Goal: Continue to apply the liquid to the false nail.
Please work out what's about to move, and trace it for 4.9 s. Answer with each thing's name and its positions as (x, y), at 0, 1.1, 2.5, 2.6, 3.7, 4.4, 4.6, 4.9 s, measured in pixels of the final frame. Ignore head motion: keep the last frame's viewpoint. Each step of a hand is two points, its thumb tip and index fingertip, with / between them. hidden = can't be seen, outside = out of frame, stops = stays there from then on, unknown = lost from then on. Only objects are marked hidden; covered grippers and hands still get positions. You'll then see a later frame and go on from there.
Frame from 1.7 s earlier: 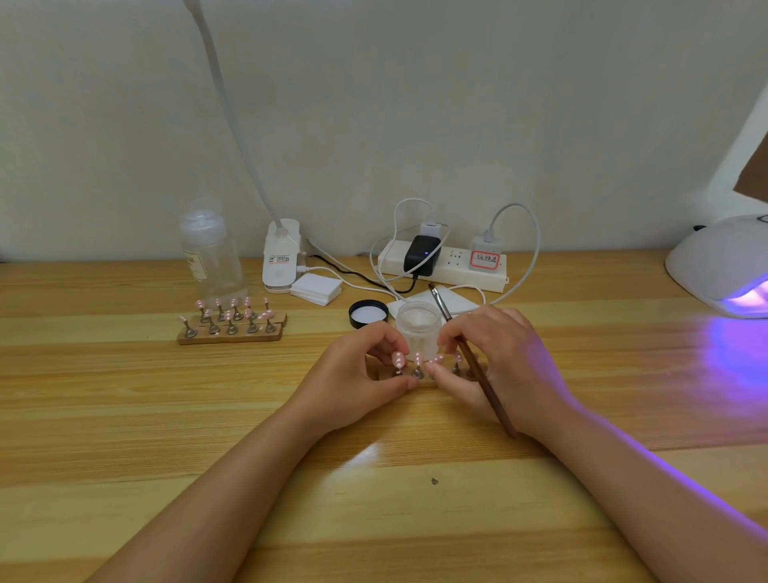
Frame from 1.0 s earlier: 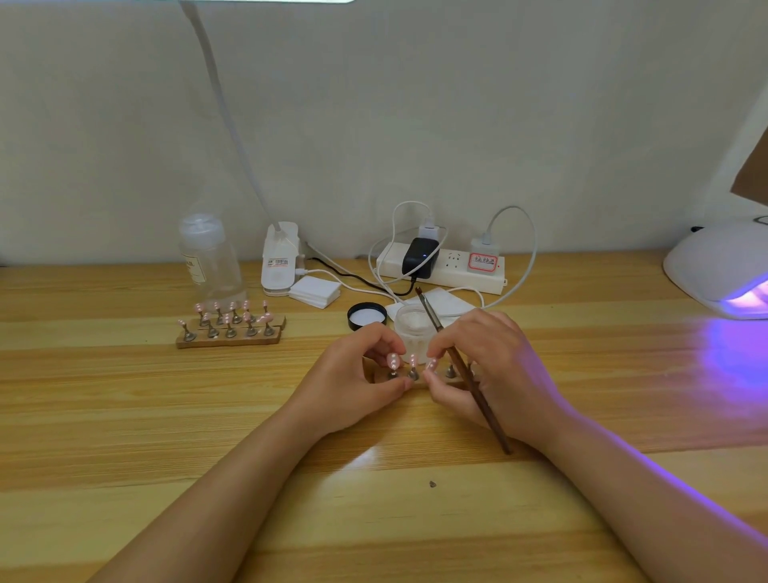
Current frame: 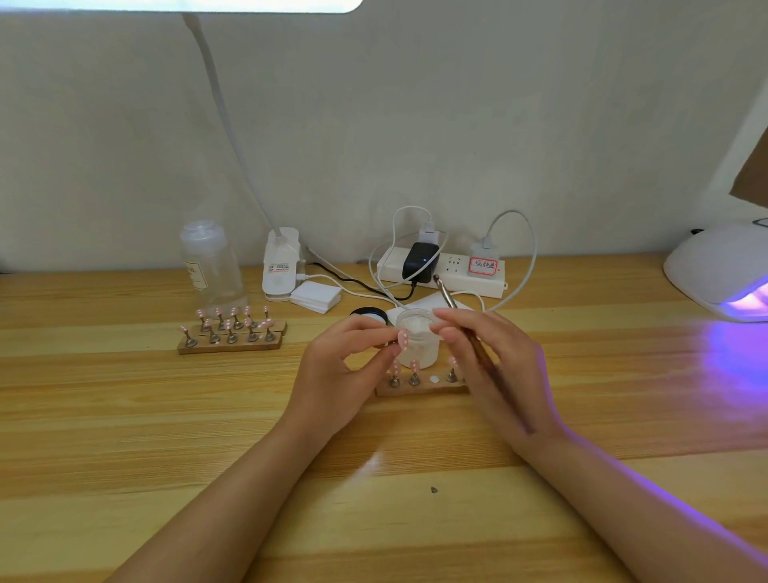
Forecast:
brown-handled nail brush: (482, 355) (456, 278) (496, 344) (495, 344) (503, 350) (509, 346) (500, 352) (481, 362)
right hand: (437, 325)/(426, 311) (413, 263)/(437, 289) (463, 295)/(432, 322) (461, 297)/(430, 325) (474, 302)/(436, 335) (482, 301)/(446, 337) (473, 304)/(439, 334) (452, 314)/(422, 344)

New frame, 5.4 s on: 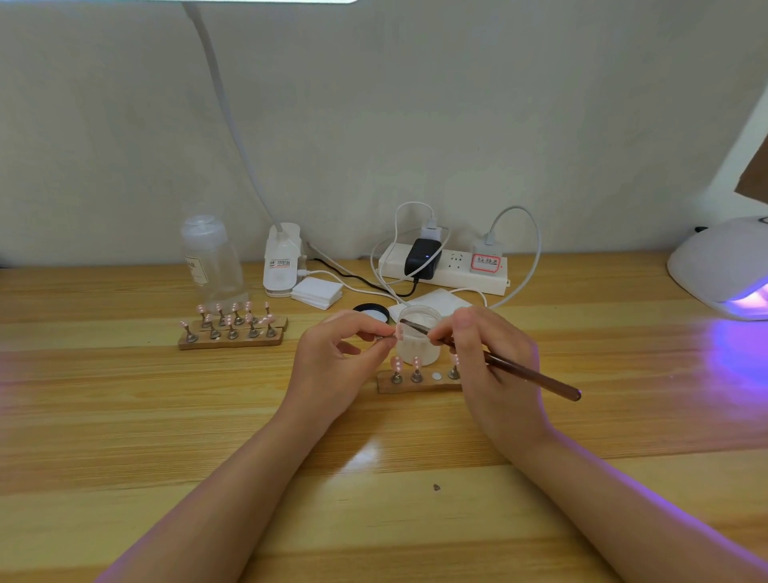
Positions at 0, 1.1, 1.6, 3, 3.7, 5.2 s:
left hand: (395, 341)/(402, 327) (396, 341)/(401, 329) (395, 342)/(401, 328) (392, 336)/(399, 323) (391, 332)/(405, 309) (389, 333)/(402, 319)
right hand: (464, 310)/(430, 339) (468, 312)/(431, 348) (462, 312)/(427, 348) (474, 303)/(435, 342) (469, 312)/(431, 348) (481, 302)/(439, 335)

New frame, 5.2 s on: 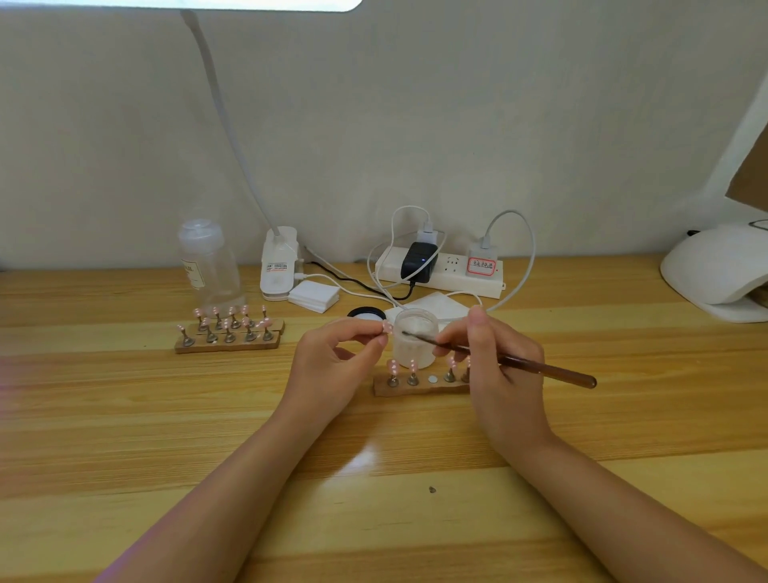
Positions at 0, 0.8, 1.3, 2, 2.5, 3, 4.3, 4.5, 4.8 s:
brown-handled nail brush: (498, 357) (453, 359) (496, 341) (482, 363) (487, 360) (486, 361) (470, 365) (462, 372) (470, 361)
pink false nail on metal stand: (384, 328) (402, 344) (442, 332) (434, 369) (426, 368) stops
pink false nail on metal stand: (450, 371) (450, 371) (450, 371) (450, 371) (450, 371) (444, 366) (423, 354) (416, 358) (399, 343)
left hand: (386, 337)/(398, 323) (410, 357)/(417, 324) (422, 383)/(410, 348) (416, 388)/(413, 354) (409, 383)/(409, 350) (409, 382)/(408, 351) (422, 364)/(425, 343) (417, 364)/(426, 352) (404, 351)/(408, 336)
right hand: (476, 306)/(434, 339) (395, 352)/(401, 329) (436, 337)/(449, 321) (427, 371)/(437, 351) (434, 374)/(442, 349) (439, 368)/(443, 352) (419, 355)/(423, 342) (413, 357)/(417, 344) (413, 349)/(417, 324)

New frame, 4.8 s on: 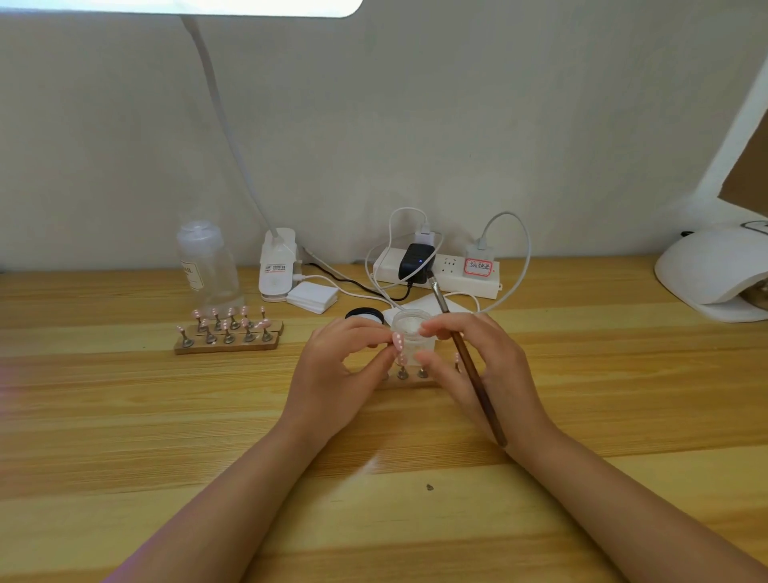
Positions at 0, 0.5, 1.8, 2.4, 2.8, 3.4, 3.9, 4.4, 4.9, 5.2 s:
brown-handled nail brush: (467, 361) (468, 274) (504, 281) (493, 341) (487, 361) stops
right hand: (411, 348)/(414, 324) (422, 259)/(437, 287) (476, 252)/(483, 281) (438, 298)/(433, 325) (440, 310)/(423, 340) (445, 317)/(419, 354) (450, 311)/(421, 349) (449, 311)/(421, 345) (453, 314)/(422, 348) (447, 317)/(419, 352)

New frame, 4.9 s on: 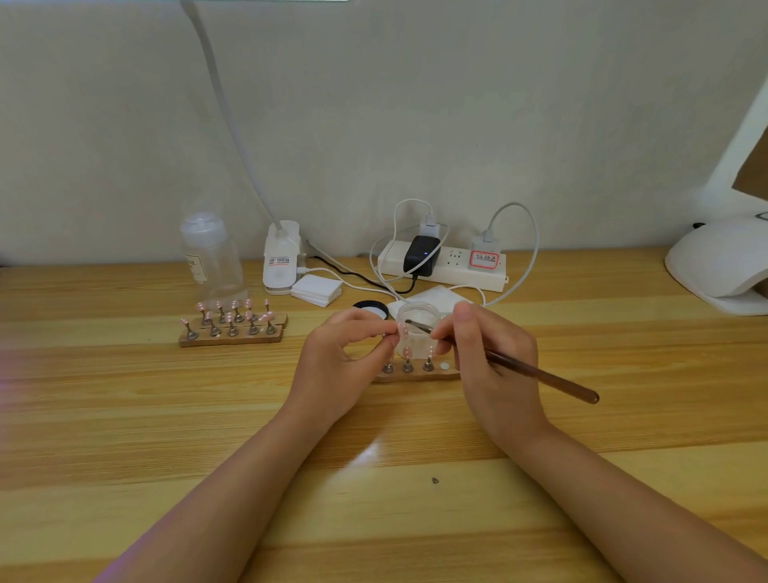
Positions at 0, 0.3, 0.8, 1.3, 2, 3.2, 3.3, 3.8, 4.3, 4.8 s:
right hand: (459, 306)/(428, 341) (453, 309)/(425, 345) (449, 303)/(423, 338) (448, 304)/(423, 340) (444, 303)/(421, 340) (461, 296)/(426, 331) (461, 297)/(426, 335) (478, 298)/(439, 333) (456, 308)/(422, 351) (455, 308)/(423, 350)

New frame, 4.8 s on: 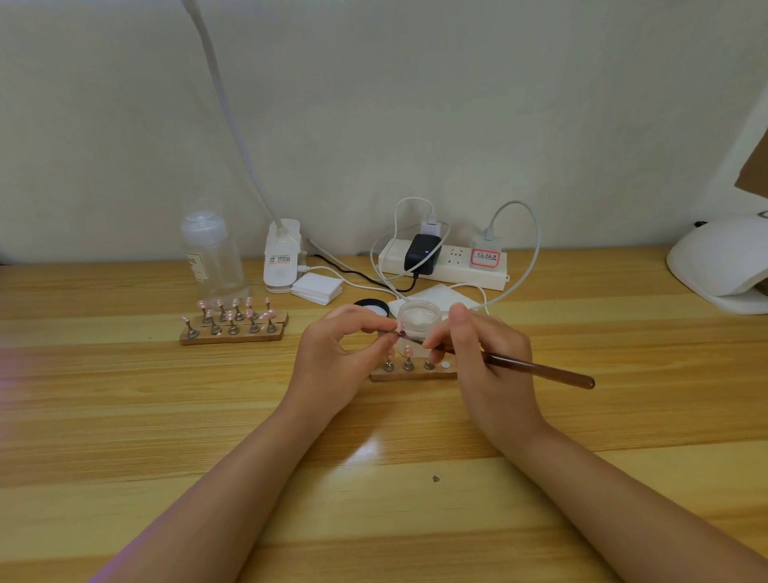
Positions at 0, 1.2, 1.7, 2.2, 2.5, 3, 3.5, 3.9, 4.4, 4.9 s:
brown-handled nail brush: (496, 359) (518, 343) (458, 353) (462, 358) (485, 340) (505, 345) (498, 354) (509, 348) (518, 347) (490, 345)
pink false nail on metal stand: (396, 329) (393, 324) (404, 334) (408, 335) (429, 320) (451, 339) (446, 355) stops
pink false nail on metal stand: (463, 358) (463, 358) (463, 358) (463, 358) (463, 358) (463, 358) (463, 358) (463, 358) (466, 349) (442, 329)
left hand: (396, 337)/(403, 317) (395, 333)/(400, 321) (405, 346)/(412, 318) (417, 345)/(422, 322) (416, 349)/(410, 321) (421, 373)/(402, 325) (415, 372)/(403, 330) (412, 368)/(401, 330) (411, 368)/(401, 333) (424, 358)/(411, 329)
right hand: (456, 307)/(424, 348) (485, 284)/(447, 317) (394, 351)/(407, 312) (401, 346)/(412, 323) (423, 322)/(436, 306) (444, 342)/(456, 323) (441, 359)/(448, 338) (450, 358)/(461, 334) (459, 344)/(467, 325) (428, 332)/(443, 315)

